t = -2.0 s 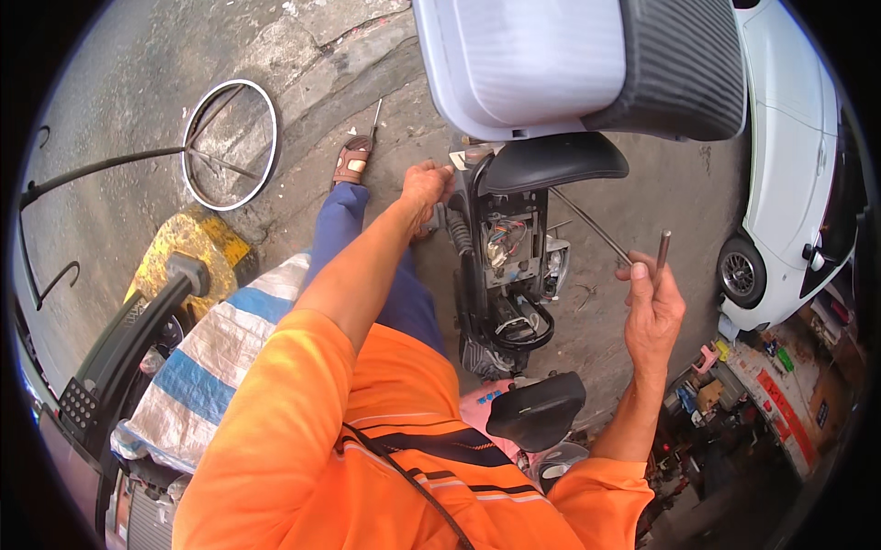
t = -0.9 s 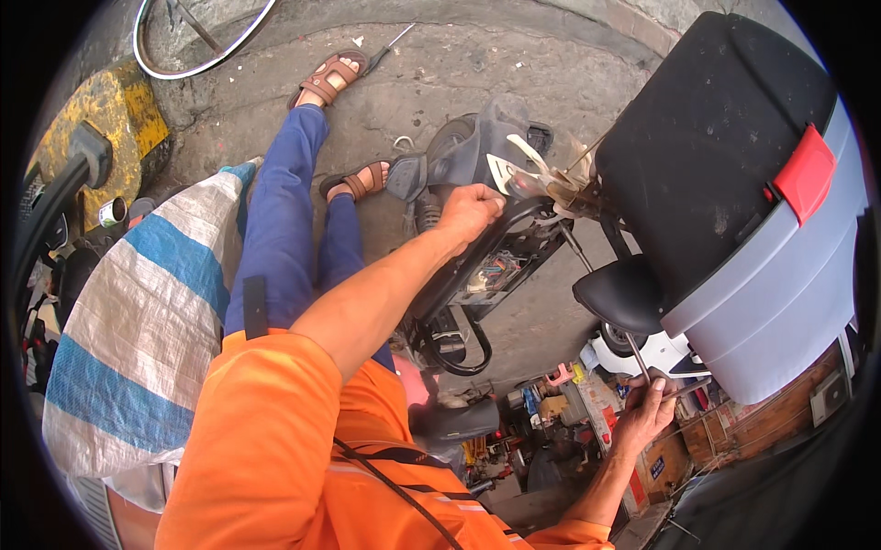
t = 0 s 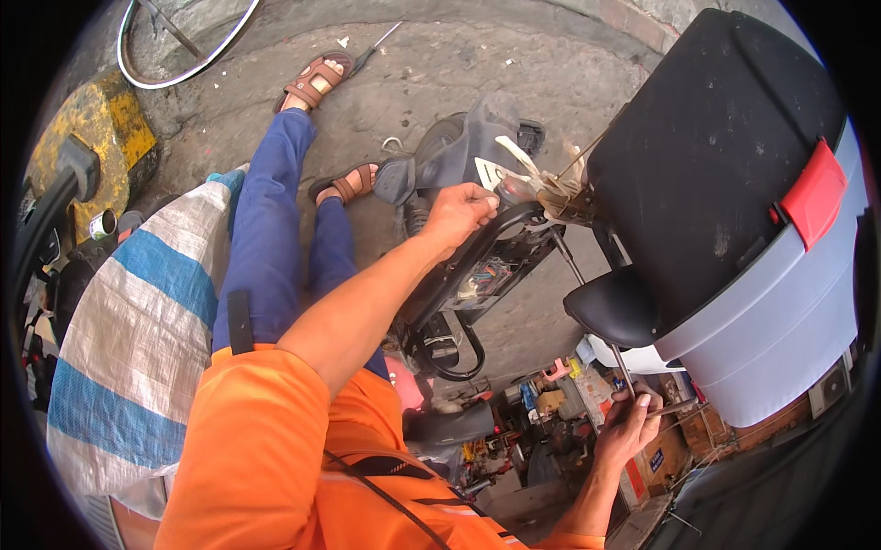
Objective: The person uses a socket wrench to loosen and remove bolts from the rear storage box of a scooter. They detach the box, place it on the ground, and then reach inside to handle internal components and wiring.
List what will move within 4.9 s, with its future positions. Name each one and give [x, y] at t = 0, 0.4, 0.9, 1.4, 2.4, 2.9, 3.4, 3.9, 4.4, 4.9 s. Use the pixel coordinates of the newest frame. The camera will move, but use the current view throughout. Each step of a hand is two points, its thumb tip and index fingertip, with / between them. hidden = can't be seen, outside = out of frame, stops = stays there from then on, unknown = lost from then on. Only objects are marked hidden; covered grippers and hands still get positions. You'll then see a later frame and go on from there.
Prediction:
T-handle socket wrench: [600, 316] [602, 324] [613, 335] [618, 349] [740, 350] [765, 310] [758, 323] [738, 272] [642, 307] [600, 331]
left hand: [497, 199]/[496, 202] [492, 209]/[494, 211] [504, 214]/[509, 214] [387, 134]/[382, 136] unknown
right hand: [650, 395]/[635, 392] [654, 401]/[638, 402] [644, 419]/[665, 411] [645, 377]/[630, 370] [739, 391]/[729, 378] [762, 360]/[755, 342] [764, 353]/[760, 339] [752, 277]/[744, 265] [649, 312]/[642, 298] [623, 332]/[617, 321]

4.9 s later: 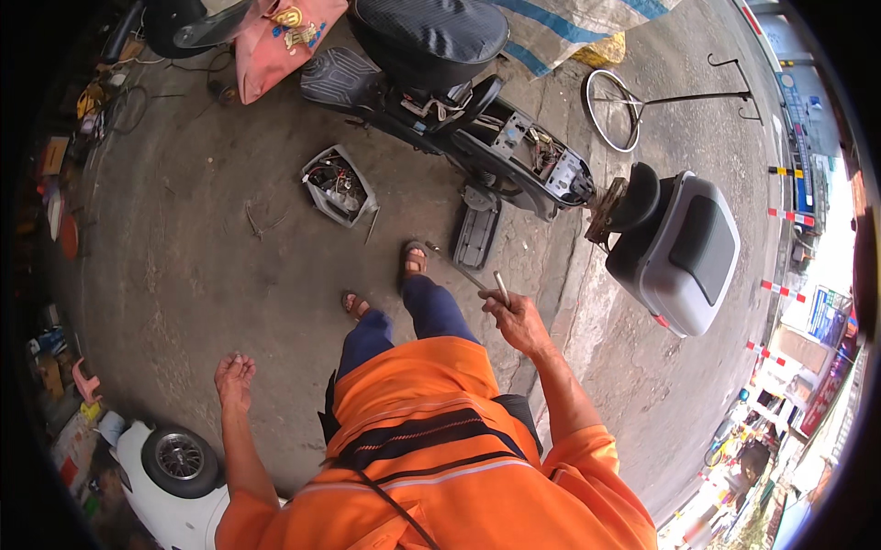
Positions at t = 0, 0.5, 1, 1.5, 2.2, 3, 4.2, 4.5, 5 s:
T-handle socket wrench: [468, 276] [432, 238] [359, 230] [360, 211] [321, 220] [307, 200] stops
left hand: [242, 356]/[241, 354] [303, 245]/[303, 253] [323, 255]/[322, 258] [330, 240]/[334, 239] [326, 220]/[325, 232] [311, 205]/[306, 215] stops
right hand: [492, 300]/[486, 296] [435, 258]/[433, 257] [361, 244]/[361, 244] [352, 223]/[354, 220] [310, 251]/[315, 233] [342, 189]/[362, 187] [365, 205]/[369, 197] [362, 231]/[363, 226] [357, 210]/[361, 213]

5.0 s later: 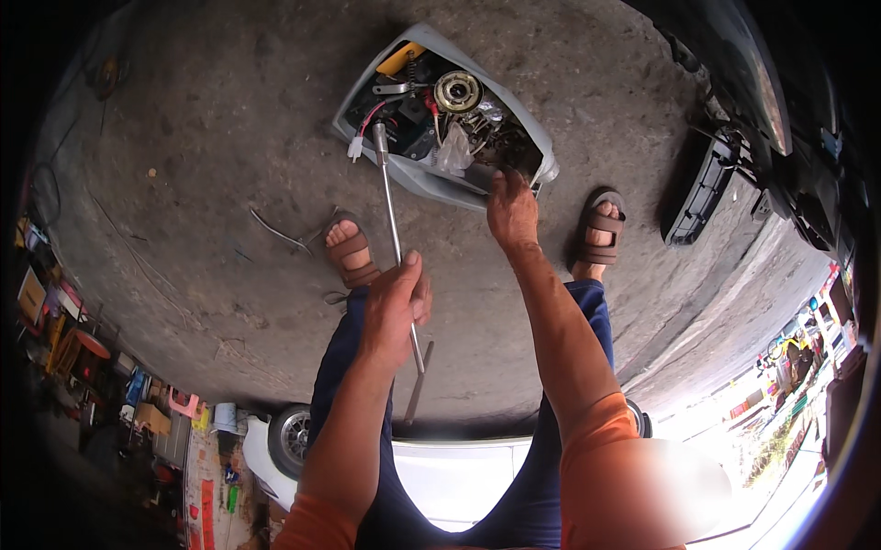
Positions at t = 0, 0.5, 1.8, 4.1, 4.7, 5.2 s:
T-handle socket wrench: [396, 247] [404, 243] [406, 241] [405, 248] [381, 250] [371, 250]
crumpled white paper: hidden hidden hidden [486, 164] [454, 114] [333, 74]
left hand: [413, 255]/[413, 292] [418, 253]/[419, 288] [422, 254]/[419, 288] [422, 252]/[419, 295] [400, 248]/[402, 285] [386, 247]/[395, 288]
right hand: [497, 176]/[501, 171] [494, 186]/[507, 171] [485, 162]/[498, 152] [503, 195]/[507, 188] [472, 129]/[461, 136] [494, 192]/[484, 180]

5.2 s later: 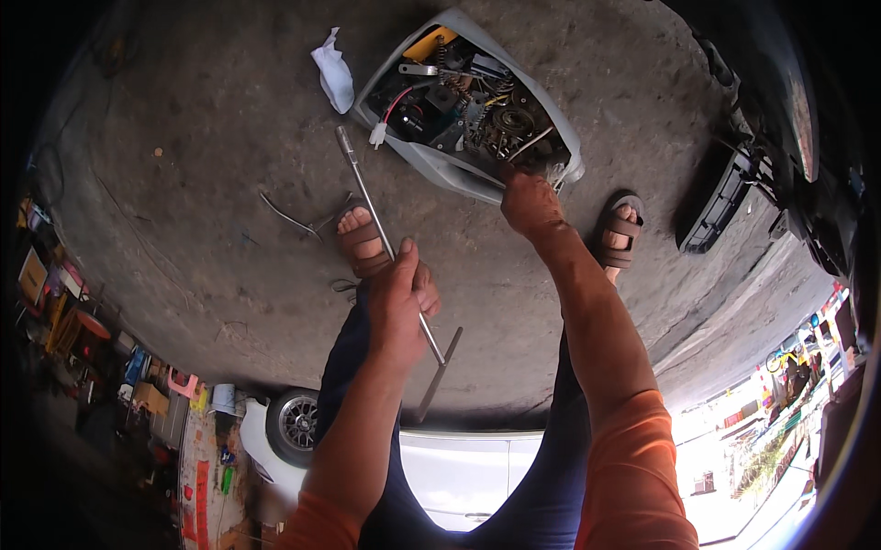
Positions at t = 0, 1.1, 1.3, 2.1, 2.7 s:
T-handle socket wrench: [387, 245] [411, 243] [406, 242] stops
left hand: [403, 242]/[411, 285] [427, 247]/[427, 288] [422, 246]/[423, 288] stops
right hand: [512, 189]/[502, 175] [484, 159]/[462, 149] [509, 169]/[496, 145] [522, 181]/[521, 174] [481, 152]/[468, 134]

